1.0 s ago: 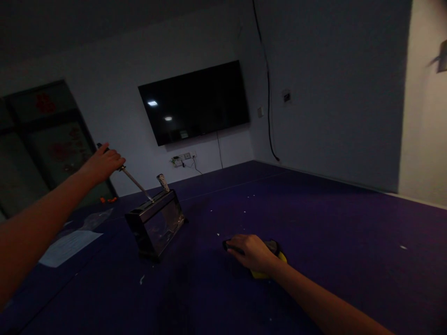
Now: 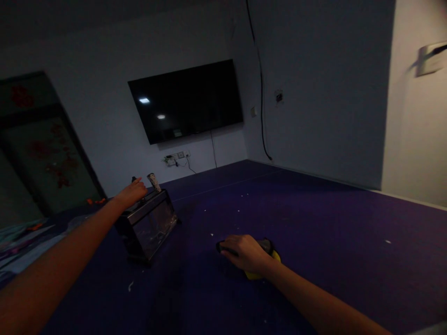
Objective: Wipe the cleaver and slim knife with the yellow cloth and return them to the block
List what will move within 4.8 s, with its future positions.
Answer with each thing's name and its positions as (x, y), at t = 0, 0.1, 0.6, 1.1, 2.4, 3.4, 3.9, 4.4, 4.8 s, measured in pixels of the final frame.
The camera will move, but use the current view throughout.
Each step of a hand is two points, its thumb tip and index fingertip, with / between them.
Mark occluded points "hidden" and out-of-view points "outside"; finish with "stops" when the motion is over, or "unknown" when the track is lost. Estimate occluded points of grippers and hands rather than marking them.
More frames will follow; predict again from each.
slim black-handled knife: (135, 183) (135, 184) (136, 186) (138, 189) (137, 189) (151, 156) (184, 156) (203, 154) (243, 149)
steel cleaver with pale handle: (156, 185) (156, 185) (156, 185) (156, 185) (152, 187) (170, 158) (207, 157) (221, 157) (253, 157)
black knife block: (149, 225) (149, 225) (149, 225) (153, 221) (148, 225) (160, 202) (190, 202) (211, 191) (248, 186)
yellow and grey cloth: (267, 256) (266, 256) (267, 257) (261, 258) (245, 263) (272, 256) stops
left hand: (139, 193)/(143, 199) (139, 194)/(143, 200) (141, 192)/(148, 189) (130, 213)/(102, 217) (130, 211)/(118, 217) (132, 185)/(128, 186) unknown
right hand: (224, 253)/(218, 249) (223, 253)/(218, 249) (224, 255)/(218, 250) (223, 255)/(218, 250) (219, 258)/(217, 253) (233, 215)/(235, 195) (213, 182)/(214, 166) (228, 181)/(243, 158) (254, 179)/(277, 168)

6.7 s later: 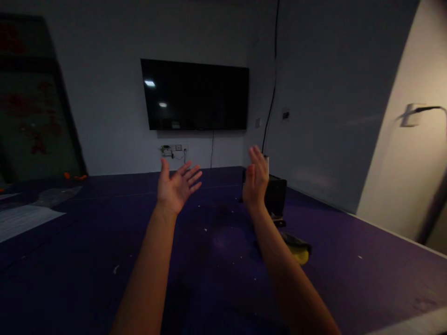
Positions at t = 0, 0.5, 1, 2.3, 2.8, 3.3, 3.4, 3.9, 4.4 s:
yellow and grey cloth: (296, 248) (296, 248) (296, 248) (283, 252) (290, 254) (292, 256) (292, 256) (304, 257) (304, 258)

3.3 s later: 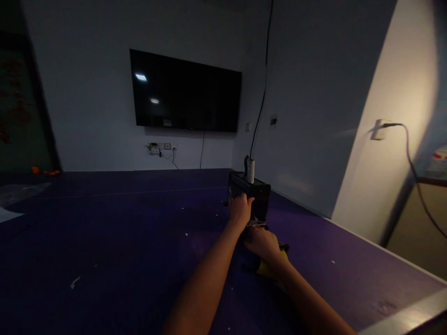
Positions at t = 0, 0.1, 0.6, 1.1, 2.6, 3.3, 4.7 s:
slim black-handled knife: (247, 167) (247, 167) (247, 167) (247, 167) (247, 167) (247, 167) (161, 153)
steel cleaver with pale handle: (251, 173) (251, 173) (251, 173) (251, 173) (251, 173) (251, 173) (181, 165)
black knife block: (251, 195) (251, 195) (251, 195) (251, 195) (251, 195) (244, 201) (151, 200)
yellow and grey cloth: (270, 262) (270, 262) (281, 262) stops
left hand: (253, 199)/(248, 201) (253, 198)/(251, 201) (255, 196)/(252, 200) (237, 197)/(238, 199) (130, 165)/(137, 175) (110, 162)/(122, 173) (127, 179)/(117, 168)
right hand: (246, 240)/(248, 232) (248, 239)/(248, 232) (266, 227)/(272, 233) (281, 230)/(278, 229) (236, 167)/(239, 167) (245, 188)/(273, 187) (190, 193)/(198, 168)

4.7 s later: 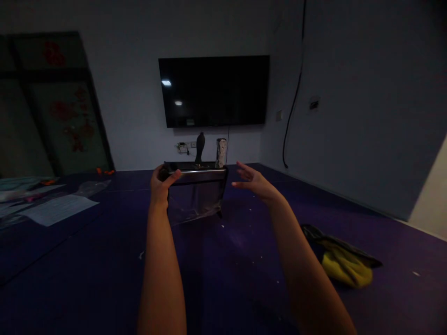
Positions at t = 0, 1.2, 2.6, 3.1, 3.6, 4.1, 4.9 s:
slim black-handled knife: (200, 150) (171, 165) stops
steel cleaver with pale handle: (221, 159) (186, 165) (188, 162) (184, 150) (253, 229) (236, 226) (214, 235)
black knife block: (196, 193) (171, 203) stops
yellow and grey cloth: (343, 261) (345, 264) (247, 276) (246, 276) (260, 235) (258, 237) (248, 230)
left hand: (179, 173)/(169, 165) (131, 181)/(132, 177) (190, 153)/(190, 156) (189, 123)/(186, 129) (239, 236)/(258, 227) (236, 262)/(244, 252) (231, 252)/(231, 259)
right hand: (233, 186)/(236, 162) (328, 243)/(328, 235) (233, 238)/(232, 246) (234, 241)/(231, 247) (255, 209)/(247, 215) (241, 222)/(240, 222) (250, 204)/(248, 204)

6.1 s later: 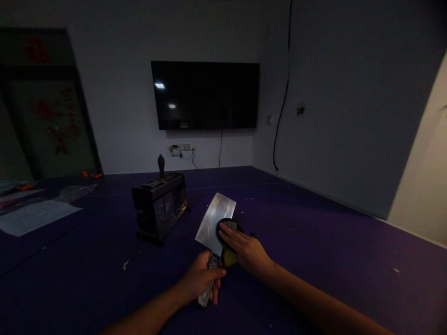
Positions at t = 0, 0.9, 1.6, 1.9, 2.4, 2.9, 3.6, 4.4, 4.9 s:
yellow and grey cloth: (230, 246) (229, 241) (230, 242) (229, 245) (240, 248) stops
left hand: (228, 270)/(220, 264) (228, 272)/(220, 263) (227, 270)/(219, 262) (227, 271)/(220, 262) (230, 277)/(222, 268) stops
right hand: (239, 251)/(217, 234) (236, 262)/(215, 251) (235, 261)/(213, 249) (237, 257)/(215, 245) (249, 240)/(228, 222) (255, 233)/(238, 213) (252, 238)/(236, 216) (248, 247)/(228, 230) (252, 240)/(235, 219)

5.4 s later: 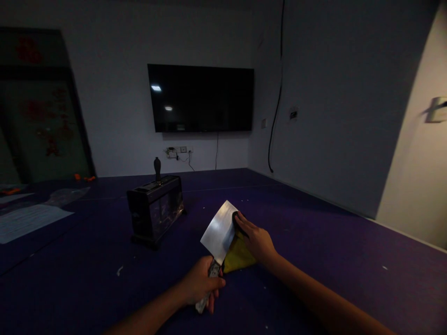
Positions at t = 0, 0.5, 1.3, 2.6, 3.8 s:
steel cleaver with pale handle: (217, 242) (214, 240) (214, 240) (216, 242) (221, 229)
yellow and grey cloth: (238, 252) (231, 253) (232, 254) (235, 255) (230, 247)
right hand: (249, 238)/(233, 217) (238, 254)/(218, 238) (240, 253)/(218, 236) (244, 247)/(222, 229) (229, 264)/(209, 251)

